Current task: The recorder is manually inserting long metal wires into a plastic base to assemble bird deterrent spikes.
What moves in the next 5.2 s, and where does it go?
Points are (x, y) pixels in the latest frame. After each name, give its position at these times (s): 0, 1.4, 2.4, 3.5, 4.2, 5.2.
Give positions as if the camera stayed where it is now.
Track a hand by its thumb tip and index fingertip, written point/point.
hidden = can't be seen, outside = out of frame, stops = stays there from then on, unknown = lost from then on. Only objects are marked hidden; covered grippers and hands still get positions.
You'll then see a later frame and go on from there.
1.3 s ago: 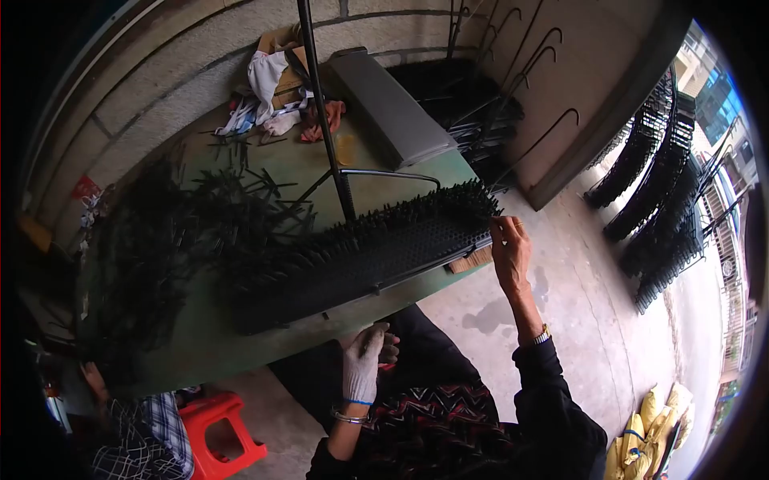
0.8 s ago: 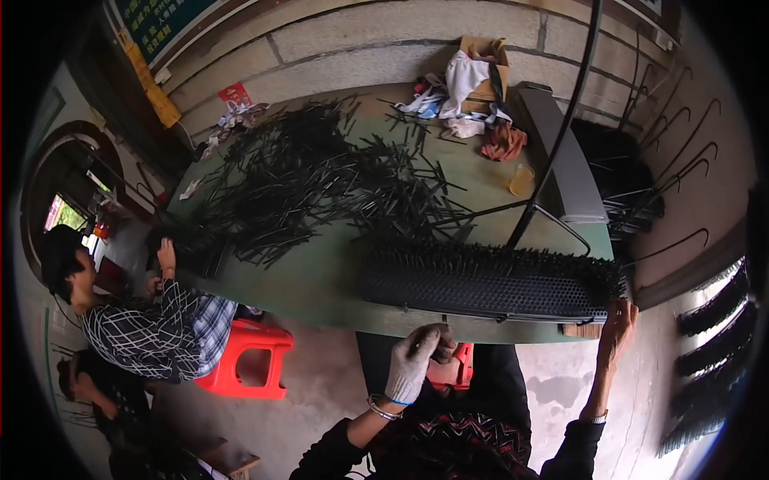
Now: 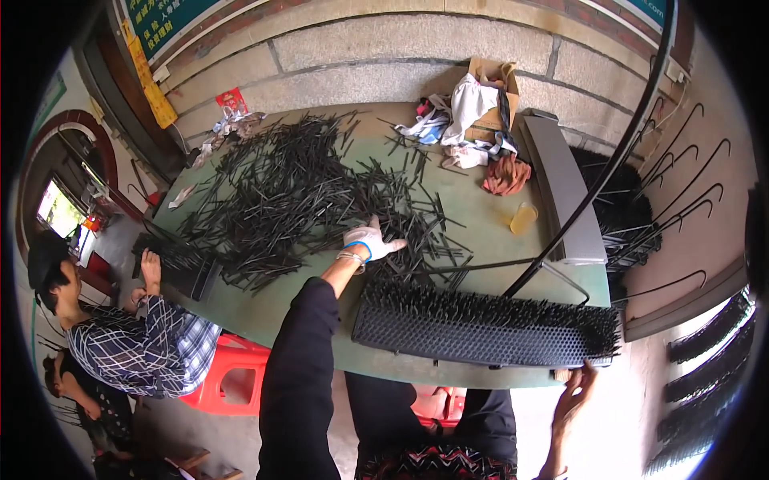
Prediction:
bundle of black sticks: hidden (352, 219) (349, 238) (348, 223) (339, 251) (298, 250)
left hand: (404, 244)/(370, 216) (374, 253)/(358, 223) (339, 205)/(338, 207) (307, 204)/(316, 210) (323, 228)/(331, 228) (318, 246)/(320, 253)
right hand: (579, 370)/(585, 360) (508, 378)/(501, 381) (428, 327)/(424, 321) (382, 241)/(392, 242) (346, 245)/(343, 231) (324, 267)/(327, 244)

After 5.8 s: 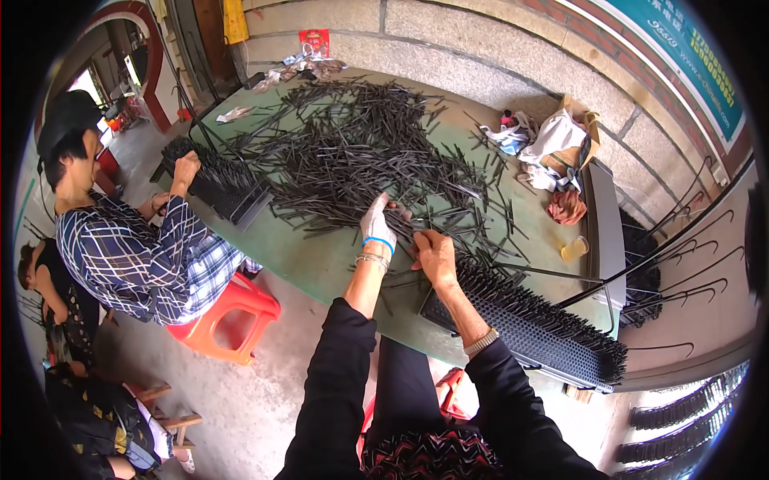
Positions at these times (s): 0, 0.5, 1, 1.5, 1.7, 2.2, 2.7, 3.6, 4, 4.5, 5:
bundle of black sticks: (401, 228) (412, 243) (372, 240) (405, 241) (403, 252) (336, 263) (358, 282) (352, 255) (370, 268) (386, 274) (375, 274)
left hand: (380, 191)/(384, 202) (404, 214)/(417, 216) (367, 241)/(378, 231) (416, 253)/(402, 234) (413, 250)/(405, 238) (323, 241)/(327, 252) (352, 263)/(356, 263) (369, 251)/(358, 246) (379, 252)/(379, 250) (400, 274)/(387, 261) (371, 267)/(384, 256)
right hand: (416, 233)/(411, 235) (429, 219)/(429, 218) (353, 251)/(398, 199) (401, 227)/(401, 229) (418, 208)/(416, 210) (377, 267)/(380, 261) (385, 260)/(387, 251) (391, 283)/(388, 275) (391, 249)/(393, 243) (389, 251)/(387, 247) (382, 268)/(396, 246)

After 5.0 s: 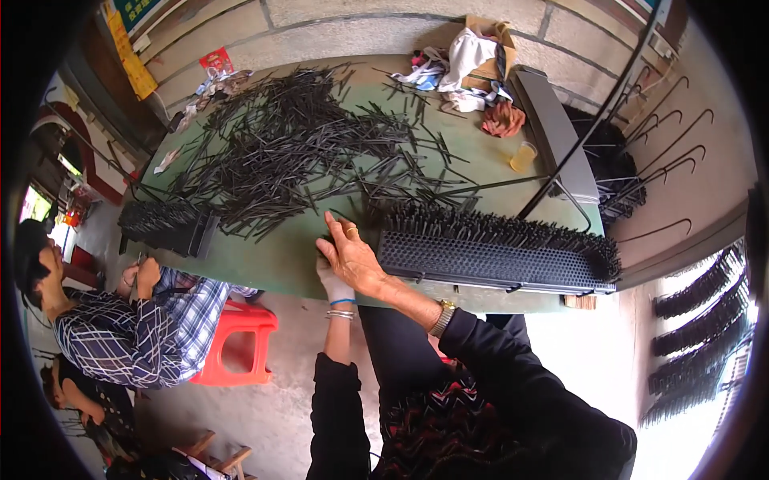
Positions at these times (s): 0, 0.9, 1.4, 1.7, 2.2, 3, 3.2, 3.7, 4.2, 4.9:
bundle of black sticks: (329, 250) (482, 306) (519, 318) (524, 316) (510, 311) (513, 312) (515, 311) (515, 310) (516, 306) (525, 315)
thin black stick: hidden hidden hidden (547, 301) (553, 286) (556, 244) hidden hidden hidden hidden
left hand: (327, 245)/(336, 231) (493, 303)/(496, 303) (533, 316)/(534, 321) (537, 315)/(539, 319) (522, 305)/(526, 304) (525, 306)/(530, 306) (527, 305)/(532, 309) (529, 306)/(533, 311) (529, 302)/(535, 307) (539, 309)/(542, 308)
right hand: (326, 242)/(333, 216) (501, 287)/(496, 280) (544, 301)/(545, 305) (551, 300)/(547, 298) (571, 275)/(569, 275) (562, 237)/(561, 232) (560, 238)/(559, 232) (550, 246)/(549, 238) (552, 250)/(558, 235) (555, 290)/(549, 287)

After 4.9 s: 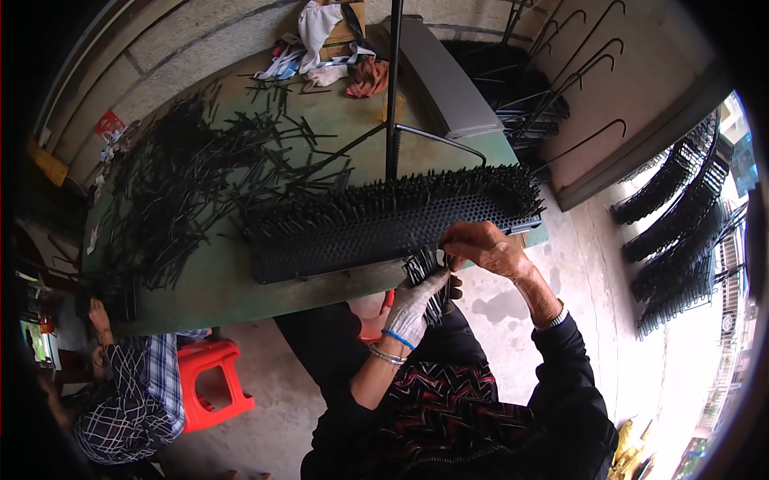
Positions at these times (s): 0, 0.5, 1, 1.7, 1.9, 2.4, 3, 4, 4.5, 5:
bundle of black sticks: (428, 282) (427, 274) (425, 271) (425, 271) (428, 271) (431, 276) (434, 268) (435, 266) stops
left hand: (442, 272)/(448, 269) (440, 261)/(444, 259) (436, 260)/(444, 264) (438, 260)/(445, 263) (442, 261)/(447, 262) (446, 261)/(452, 259) (445, 255)/(451, 256) (449, 255)/(456, 258) (449, 254)/(455, 257) (443, 252)/(448, 253)
right hand: (451, 247)/(445, 245) (467, 187)/(465, 177) (452, 194)/(447, 184) (454, 193)/(450, 179) (452, 189)/(453, 173) (454, 242)/(450, 239) (475, 184)/(474, 178) (464, 185)/(462, 175) stops

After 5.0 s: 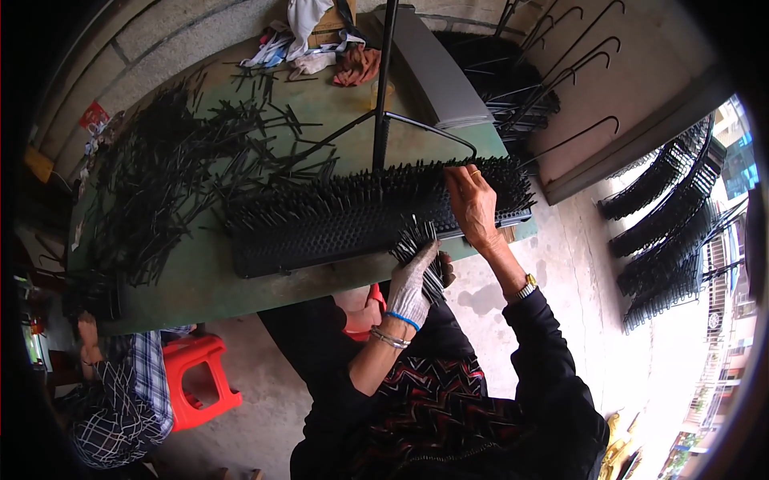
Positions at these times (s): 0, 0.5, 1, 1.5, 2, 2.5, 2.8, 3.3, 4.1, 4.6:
bundle of black sticks: (419, 254) (422, 257) (424, 257) (425, 260) (434, 264) (434, 261) (433, 262) (431, 259) (438, 267) (441, 263)
left hand: (431, 245)/(437, 246) (435, 246)/(439, 246) (441, 249)/(445, 250) (441, 249)/(446, 252) (448, 252)/(453, 255) (442, 244)/(447, 245) (439, 246)/(444, 246) (442, 247)/(445, 250) (452, 249)/(455, 251) (456, 246)/(460, 248)
right hand: (452, 177)/(451, 170) (457, 183)/(454, 173) (456, 188)/(453, 178) (450, 212)/(453, 204) (457, 236)/(456, 237) (484, 174)/(481, 170) (475, 170)/(473, 165) (458, 181)/(456, 170) (455, 232)/(453, 230) (462, 227)/(461, 226)

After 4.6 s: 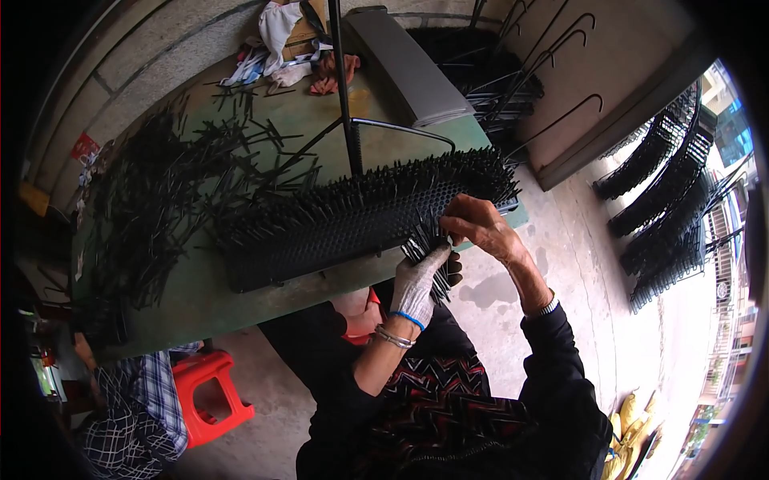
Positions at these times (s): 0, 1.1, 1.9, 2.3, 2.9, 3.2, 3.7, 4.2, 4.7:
thin black stick: hidden hidden hidden hidden hidden (441, 238) (456, 226) (472, 174) hidden
right hand: (446, 223)/(446, 222) (480, 176)/(479, 172) (469, 167)/(467, 161) (464, 166)/(462, 159) (458, 175)/(456, 160) (446, 223)/(443, 213) (475, 202)/(474, 200) (476, 170)/(475, 164) (468, 170)/(469, 163)

